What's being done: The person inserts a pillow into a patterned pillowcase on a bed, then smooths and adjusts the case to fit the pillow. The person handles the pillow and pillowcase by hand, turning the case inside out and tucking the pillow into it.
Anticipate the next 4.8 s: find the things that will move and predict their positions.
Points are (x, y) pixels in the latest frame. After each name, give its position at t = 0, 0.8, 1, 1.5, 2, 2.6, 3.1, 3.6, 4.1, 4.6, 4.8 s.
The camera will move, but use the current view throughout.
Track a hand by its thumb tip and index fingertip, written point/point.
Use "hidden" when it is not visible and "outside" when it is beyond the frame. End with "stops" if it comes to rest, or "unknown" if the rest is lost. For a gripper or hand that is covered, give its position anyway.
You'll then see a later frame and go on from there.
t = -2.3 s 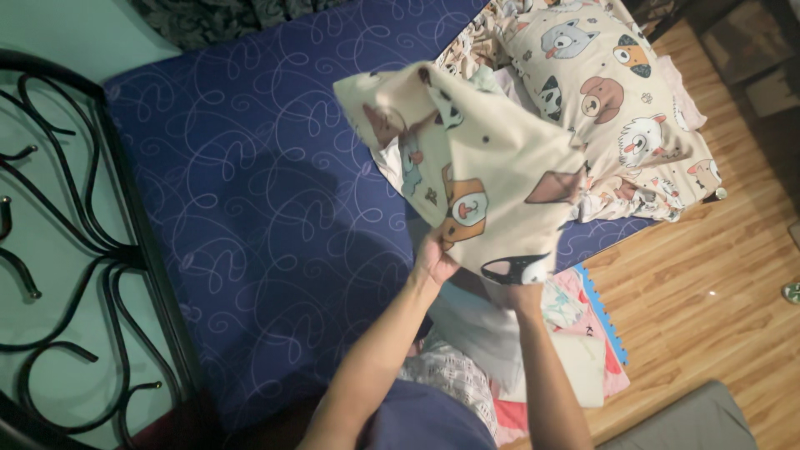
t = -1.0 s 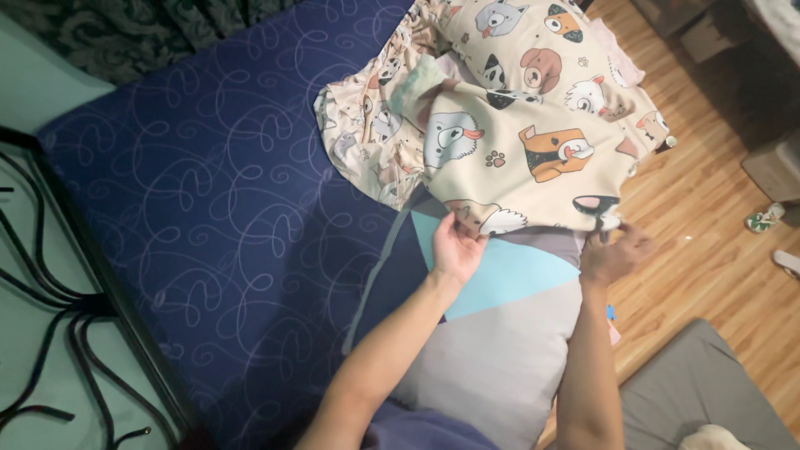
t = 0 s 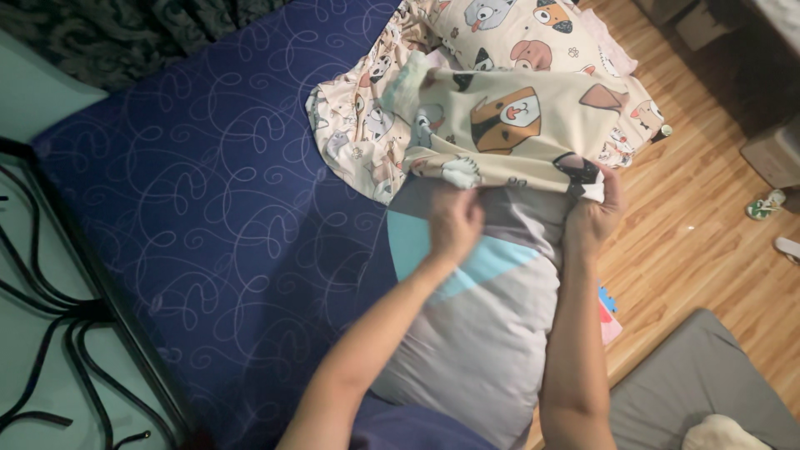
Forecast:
cream dog-print pillowcase: (512, 129) (488, 141) (485, 134) (482, 146) (482, 155) (492, 149) (483, 140) (476, 136) (470, 140) (457, 157) (447, 157)
gray and blue geometric pillow: (469, 300) (456, 300) (453, 300) (447, 301) (440, 301) (447, 303) (442, 306) (451, 303) (438, 306) (440, 317) (440, 320)
left hand: (476, 206)/(475, 188) (514, 184)/(519, 169) (502, 190)/(512, 177) (516, 175)/(508, 163) (507, 185)/(501, 166) (416, 170)/(425, 159) (485, 223)/(503, 209) (486, 207)/(507, 192) (388, 158)/(393, 145) (404, 183)/(411, 164) (421, 187)/(426, 174)
right hand: (589, 173)/(584, 166) (545, 199)/(568, 168) (562, 194)/(568, 169) (534, 214)/(534, 206) (534, 236)/(535, 234) (543, 232)/(546, 234) (469, 238)/(480, 218) (448, 204)/(482, 189) (494, 218)/(496, 221) (435, 229)/(442, 217) (416, 216)/(441, 189)

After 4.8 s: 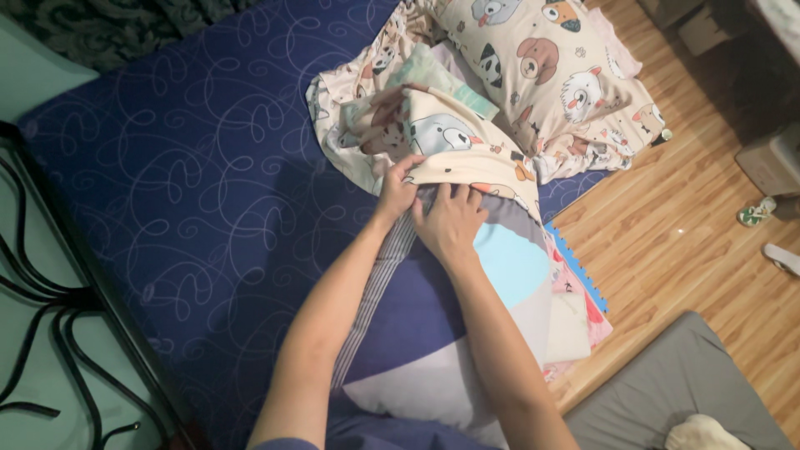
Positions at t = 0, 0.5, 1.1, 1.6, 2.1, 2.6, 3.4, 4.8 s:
cream dog-print pillowcase: (450, 144) (418, 154) (408, 163) (416, 163) (443, 168) (475, 156) (444, 160) (472, 151)
gray and blue geometric pillow: (440, 306) (443, 300) (443, 302) (444, 305) (452, 308) (457, 311) (456, 312) (441, 307)
left hand: (422, 174)/(428, 160) (430, 217)/(428, 203) (430, 243)/(427, 233) (431, 240)/(433, 223) (413, 238)/(421, 211) (404, 217)/(417, 195) (431, 244)/(430, 241) (530, 235)/(534, 200)
right hand: (419, 202)/(445, 174) (443, 187)/(448, 183) (446, 181)/(456, 193) (478, 183)/(477, 168) (513, 202)/(514, 197) (486, 235)/(483, 227) (538, 189)/(535, 177) (534, 201)/(538, 197)

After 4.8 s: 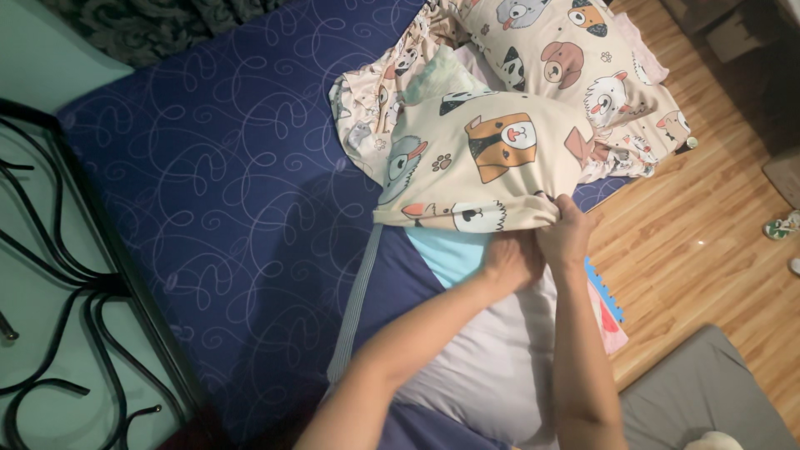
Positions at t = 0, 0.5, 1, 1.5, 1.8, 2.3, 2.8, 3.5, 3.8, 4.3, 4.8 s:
cream dog-print pillowcase: (485, 160) (479, 174) (469, 174) (469, 170) (465, 174) (481, 167) (487, 197) (494, 197) (485, 191) (496, 176) (503, 182)
gray and blue geometric pillow: (448, 315) (440, 316) (443, 320) (443, 319) (441, 317) (440, 311) (423, 317) (435, 320) (433, 319) (433, 321) (429, 332)
left hand: (541, 246)/(546, 212) (515, 241)/(518, 227) (512, 234)/(519, 222) (509, 236)/(511, 236) (508, 233)/(512, 227) (523, 236)/(516, 211) (523, 222)/(515, 195) (459, 214)/(466, 193) (458, 213)/(464, 211) (485, 276)/(467, 255) (438, 260)/(446, 248)
right hand: (546, 213)/(550, 209) (511, 257)/(511, 249) (542, 227)/(543, 207) (546, 236)/(555, 229) (526, 233)/(530, 230) (544, 239)/(541, 226) (494, 294)/(495, 291) (550, 279)/(548, 282) (552, 276)/(567, 262) (548, 268)/(542, 263) (501, 315)/(505, 296)

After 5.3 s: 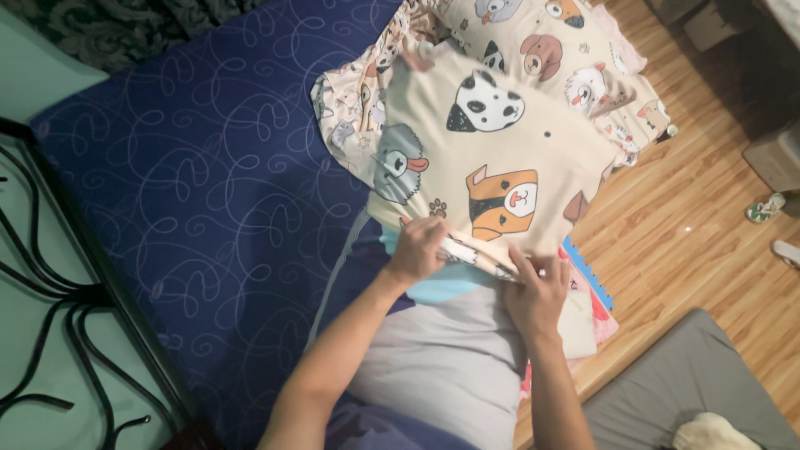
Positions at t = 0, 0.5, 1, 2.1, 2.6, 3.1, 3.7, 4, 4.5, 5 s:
cream dog-print pillowcase: (488, 160) (495, 158) (499, 161) (490, 153) (483, 153) (447, 164) (439, 173) (438, 164) (413, 147) (412, 167)
gray and blue geometric pillow: (428, 328) (425, 329) (429, 323) (428, 316) (424, 317) (425, 317) (434, 309) (425, 314) (425, 319) (430, 326)
left hand: (449, 237)/(445, 232) (447, 264)/(460, 246) (440, 233)/(449, 226) (446, 205)/(445, 196) (402, 199)/(399, 184) (375, 203)/(381, 192) (376, 196)/(383, 185) (392, 196)/(401, 183) (423, 190)/(423, 175) (452, 242)/(446, 231)
right hand: (513, 273)/(512, 246) (495, 264)/(498, 243) (480, 268)/(489, 223) (492, 233)/(485, 215) (476, 231)/(472, 210) (477, 224)/(459, 190) (490, 215)/(489, 193) (505, 225)/(508, 203) (434, 242)/(459, 214) (462, 207)/(469, 202)

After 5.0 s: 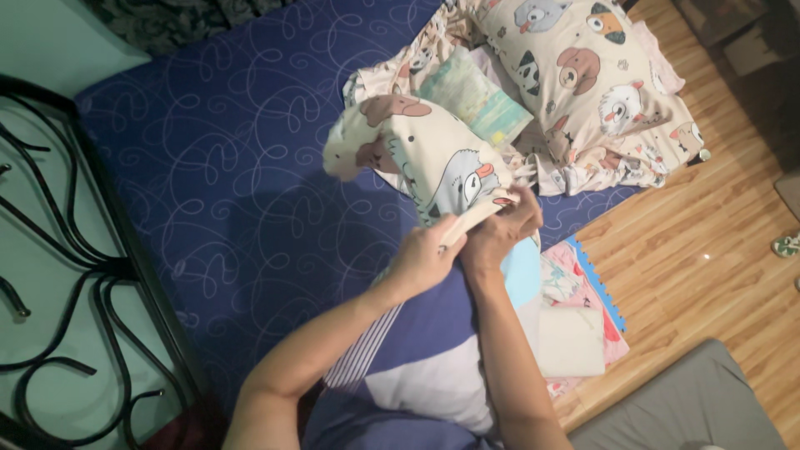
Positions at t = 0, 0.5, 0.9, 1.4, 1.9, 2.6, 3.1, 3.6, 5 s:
cream dog-print pillowcase: (431, 160) (449, 157) (500, 76) (510, 119) (511, 176) (521, 155) (468, 165) (468, 171) (464, 178)
gray and blue geometric pillow: (438, 319) (432, 312) (496, 284) (493, 293) (498, 307) (478, 311) (462, 329) (453, 342) (439, 345)
left hand: (465, 237)/(460, 226) (408, 229)/(413, 205) (451, 186)/(442, 144) (453, 197)/(451, 191) (479, 226)/(477, 220) (416, 179)/(420, 167) (433, 215)/(433, 212) (428, 219)/(424, 211) (399, 235)/(398, 219)
right hand: (477, 203)/(484, 199) (487, 208)/(486, 202) (587, 160)/(585, 154) (571, 237)/(574, 231) (613, 211)/(626, 197) (516, 202)/(511, 194) (524, 241)/(533, 226) (531, 276)/(534, 257) (453, 258)/(437, 248)

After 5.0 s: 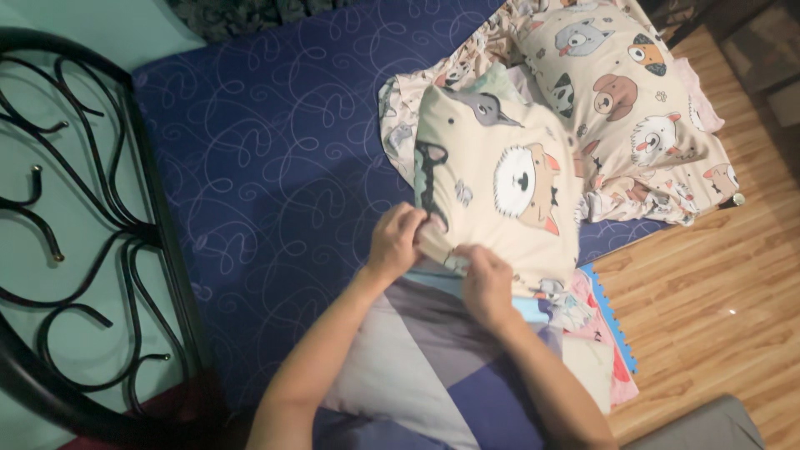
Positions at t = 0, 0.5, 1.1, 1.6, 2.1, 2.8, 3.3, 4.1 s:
cream dog-print pillowcase: (498, 185) (471, 196) (468, 185) (476, 185) (473, 195) (490, 188) (478, 193) (475, 188)
left hand: (424, 233)/(426, 217) (412, 212)/(418, 207) (423, 210)/(433, 197) (449, 227)/(455, 219) (448, 250)/(466, 247) (441, 241)/(454, 222) (450, 252)/(451, 248) (438, 249)/(440, 240)
right hand: (475, 264)/(460, 251) (414, 299)/(398, 279) (431, 250)/(436, 253) (421, 255)/(426, 226) (431, 304)/(424, 289) (486, 299)/(489, 302) (480, 288)/(488, 261) (484, 269)/(467, 239)

